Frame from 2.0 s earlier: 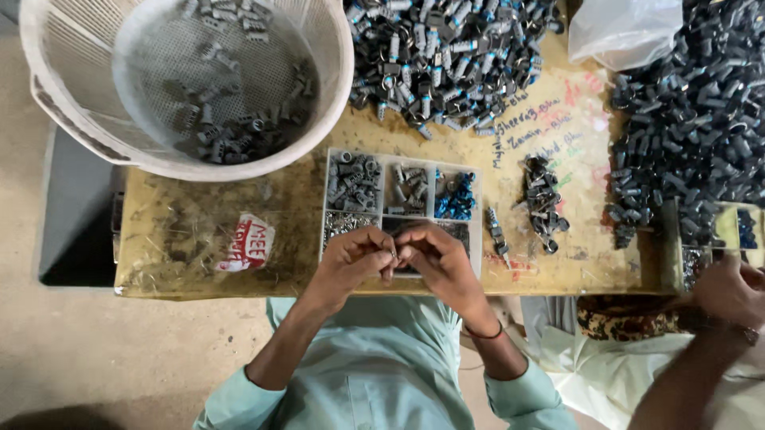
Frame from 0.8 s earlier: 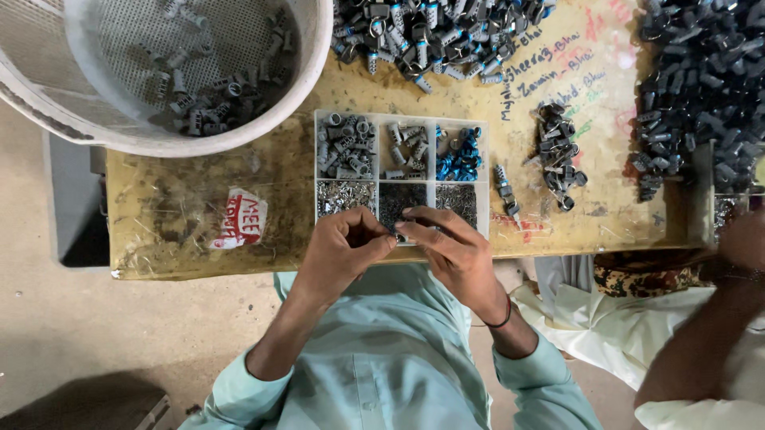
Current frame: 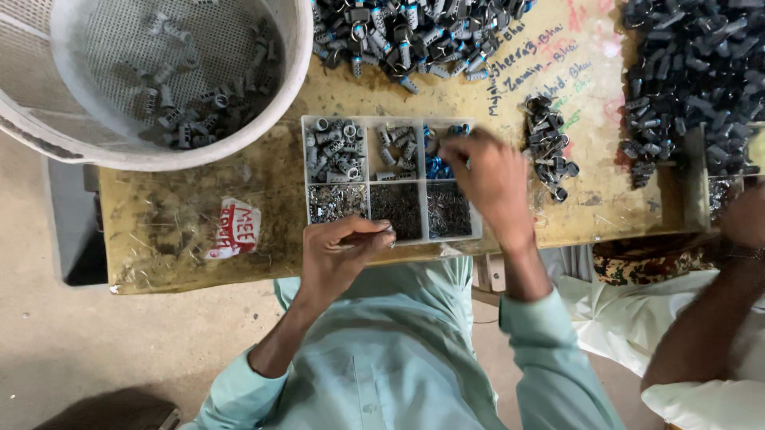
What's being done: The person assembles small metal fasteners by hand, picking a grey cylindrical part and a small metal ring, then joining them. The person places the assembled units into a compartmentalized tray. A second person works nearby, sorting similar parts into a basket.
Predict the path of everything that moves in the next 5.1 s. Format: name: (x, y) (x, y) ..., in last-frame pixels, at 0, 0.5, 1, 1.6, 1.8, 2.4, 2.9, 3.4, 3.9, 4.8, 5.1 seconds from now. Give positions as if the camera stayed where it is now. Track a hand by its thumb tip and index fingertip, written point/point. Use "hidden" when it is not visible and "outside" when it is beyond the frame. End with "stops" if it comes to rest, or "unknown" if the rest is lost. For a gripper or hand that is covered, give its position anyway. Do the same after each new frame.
grey lock cylinder: (387, 229) (397, 225) (404, 238) (398, 243) (399, 252) (392, 240) (394, 238) (463, 149) hidden hidden hidden
blue lock plug: hidden (435, 194) (414, 238) (404, 240) (405, 252) (400, 239) (400, 237) hidden hidden hidden hidden
black keys on a ring with a grey cylinder: (498, 187) (498, 187) (498, 187) (498, 187) (498, 187) (496, 194) (418, 225) (451, 151) hidden hidden hidden
left hand: (387, 236)/(386, 226) (392, 236)/(391, 232) (390, 256)/(406, 241) (399, 253)/(402, 226) (399, 257)/(401, 239) (395, 243)/(401, 226) (390, 245)/(392, 225) (379, 247)/(384, 249) (343, 228)/(342, 217) (392, 231)/(393, 215) (394, 233)/(397, 220)
right hand: (447, 161)/(445, 153) (445, 203)/(435, 186) (424, 239)/(407, 231) (404, 243)/(401, 220) (421, 258)/(415, 228) (492, 212)/(508, 192) (407, 244)/(436, 220) (457, 197)/(479, 149) (411, 227)/(408, 211) (417, 225)/(413, 231) (410, 229)/(410, 229)

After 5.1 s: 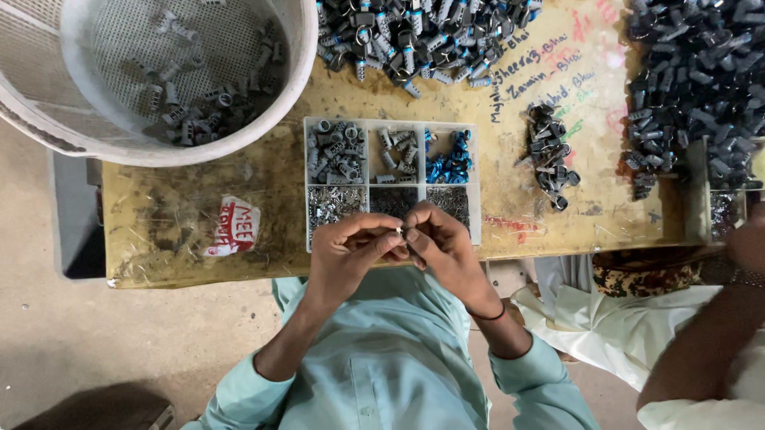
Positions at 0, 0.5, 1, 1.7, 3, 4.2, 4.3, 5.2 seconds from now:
small metal piece: (400, 229) (402, 241) (402, 246) (400, 243) (404, 247) (396, 260) (391, 253) (397, 242)
left hand: (393, 236)/(396, 224) (391, 240)/(400, 228) (392, 248)/(399, 245) (398, 247)/(399, 241) (394, 251)/(401, 240) (389, 261)/(391, 260) (386, 254)/(390, 254) (393, 244)/(392, 246)
right hand: (410, 233)/(409, 233) (410, 242)/(403, 242) (410, 245)/(407, 223) (455, 221)/(455, 212) (413, 252)/(414, 247) (406, 265)/(403, 243) (415, 220)/(410, 208) (412, 244)/(403, 225)

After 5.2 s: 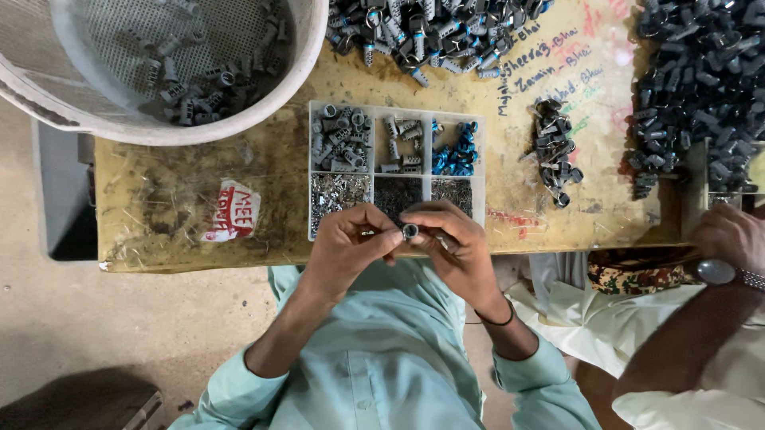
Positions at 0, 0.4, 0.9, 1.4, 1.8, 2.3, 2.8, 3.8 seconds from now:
blue lock plug: hidden hidden hidden hidden hidden (439, 214) (403, 231) (416, 237)
left hand: (395, 235)/(394, 236) (392, 239)/(389, 240) (396, 240)/(396, 229) (398, 244)/(399, 239) (397, 243)/(397, 238) (386, 241)/(397, 233) (379, 250)/(394, 236) (412, 240)/(417, 226)
right hand: (414, 235)/(407, 215) (426, 244)/(405, 227) (421, 239)/(409, 217) (443, 140)/(444, 129) (448, 139)/(450, 130) (441, 212)/(440, 204) (414, 231)/(408, 226) (537, 148)/(556, 132)

